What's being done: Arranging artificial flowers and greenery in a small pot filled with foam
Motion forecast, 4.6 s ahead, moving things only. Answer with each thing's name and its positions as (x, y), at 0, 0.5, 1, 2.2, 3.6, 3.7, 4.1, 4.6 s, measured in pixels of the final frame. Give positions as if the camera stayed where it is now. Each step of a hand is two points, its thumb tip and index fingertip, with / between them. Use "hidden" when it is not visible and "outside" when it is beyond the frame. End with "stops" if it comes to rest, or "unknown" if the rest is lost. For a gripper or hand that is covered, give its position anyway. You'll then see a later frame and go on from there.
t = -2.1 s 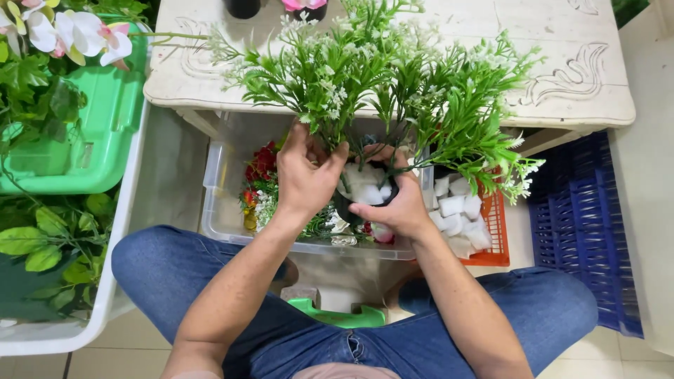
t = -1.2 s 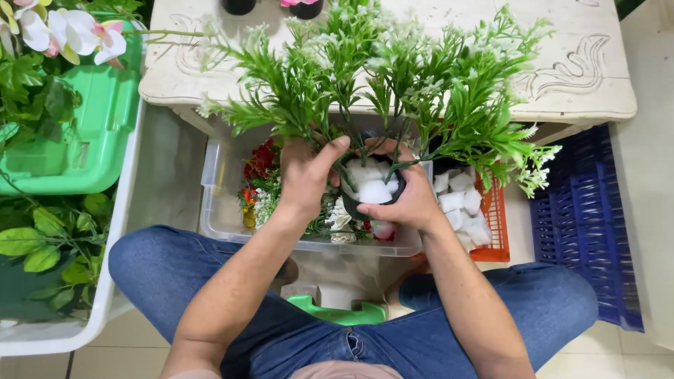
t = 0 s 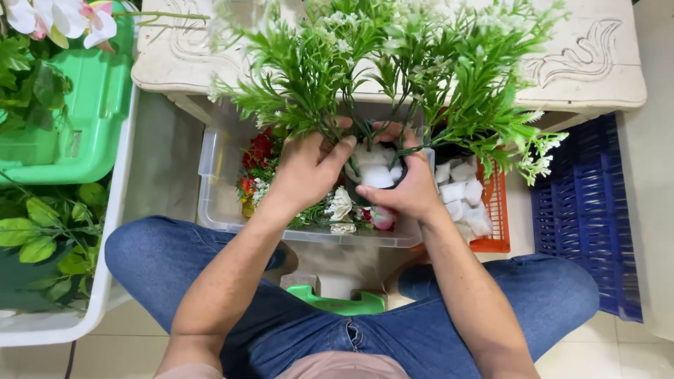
black pot with foam and greenery: (376, 169) (377, 169) (375, 167) (372, 166) (369, 171) (370, 170) (377, 163) (413, 144)
green sprig with white blossoms: (290, 76) (292, 72) (204, 87) (246, 107) (344, 59) (340, 55) (322, 72) (239, 144)
left hand: (351, 141)/(349, 128) (357, 143)/(346, 135) (324, 140)/(311, 129) (337, 126)/(325, 115) (336, 123)/(341, 122) (338, 125)/(340, 125) (325, 120)/(330, 121) (298, 159)/(292, 149)
right hand: (362, 192)/(382, 130) (361, 188)/(384, 131) (361, 189)/(381, 130) (356, 186)/(375, 130) (355, 188)/(375, 134) (355, 187)/(376, 133) (361, 180)/(383, 124) (395, 154)/(427, 108)

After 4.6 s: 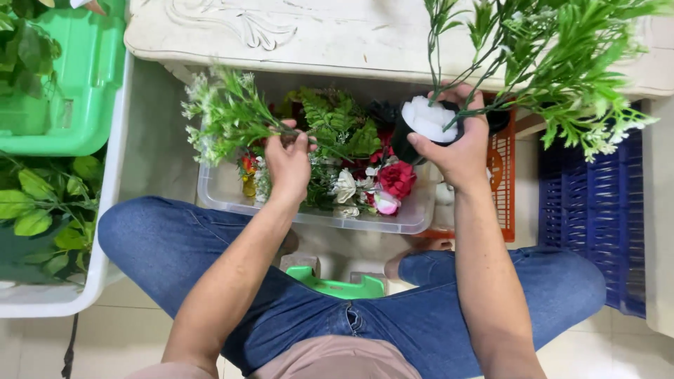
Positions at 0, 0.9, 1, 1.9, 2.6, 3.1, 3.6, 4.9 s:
black pot with foam and greenery: (427, 124) (433, 124) (431, 123) (441, 116) (438, 121) (422, 132) (419, 143) (388, 148)
green sprig with white blossoms: hidden hidden hidden hidden (319, 121) (338, 127) (303, 54) (295, 22)
green fern sprig: (339, 126) (345, 166) (324, 175) hidden hidden hidden hidden hidden
left hand: (302, 136)/(296, 125) (333, 190)/(333, 180) (339, 198)/(338, 190) (368, 148)/(368, 137) (340, 147)/(346, 139) (343, 171)/(327, 158) (313, 119)/(325, 108) (360, 98)/(353, 92)
right hand: (407, 135)/(444, 85) (412, 134)/(450, 86) (411, 133)/(449, 85) (421, 124)/(461, 78) (418, 137)/(455, 83) (401, 150)/(434, 90) (398, 168)/(430, 93) (377, 178)/(403, 98)

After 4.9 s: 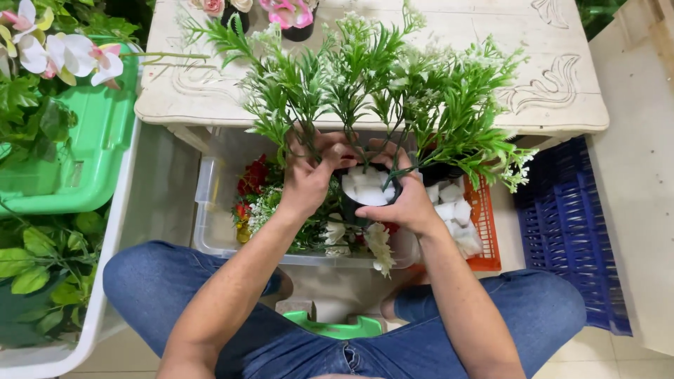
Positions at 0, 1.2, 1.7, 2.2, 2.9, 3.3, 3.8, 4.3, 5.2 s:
black pot with foam and greenery: (369, 187) (373, 180) (374, 181) (386, 172) (409, 161) (408, 166) (406, 160) (408, 160) (398, 167)
green sprig with white blossoms: (282, 93) (290, 86) (299, 100) (255, 77) (302, 210) hidden hidden hidden hidden
small green sprig with white blossoms: hidden hidden hidden hidden hidden hidden hidden (276, 141) (270, 127)
left hand: (340, 147)/(334, 142) (334, 145)/(330, 118) (337, 149)/(334, 142) (314, 132)/(302, 114) (385, 213)/(387, 215) (345, 195)/(338, 189) (363, 186)/(355, 171) (328, 173)/(322, 159) (316, 152)/(280, 138)
right hand: (361, 215)/(378, 145) (354, 209)/(373, 145) (358, 203)/(379, 142) (365, 195)/(391, 136) (388, 179)/(424, 124) (385, 181)/(419, 124) (383, 177)/(417, 122) (386, 178)/(420, 123) (377, 187)/(406, 129)

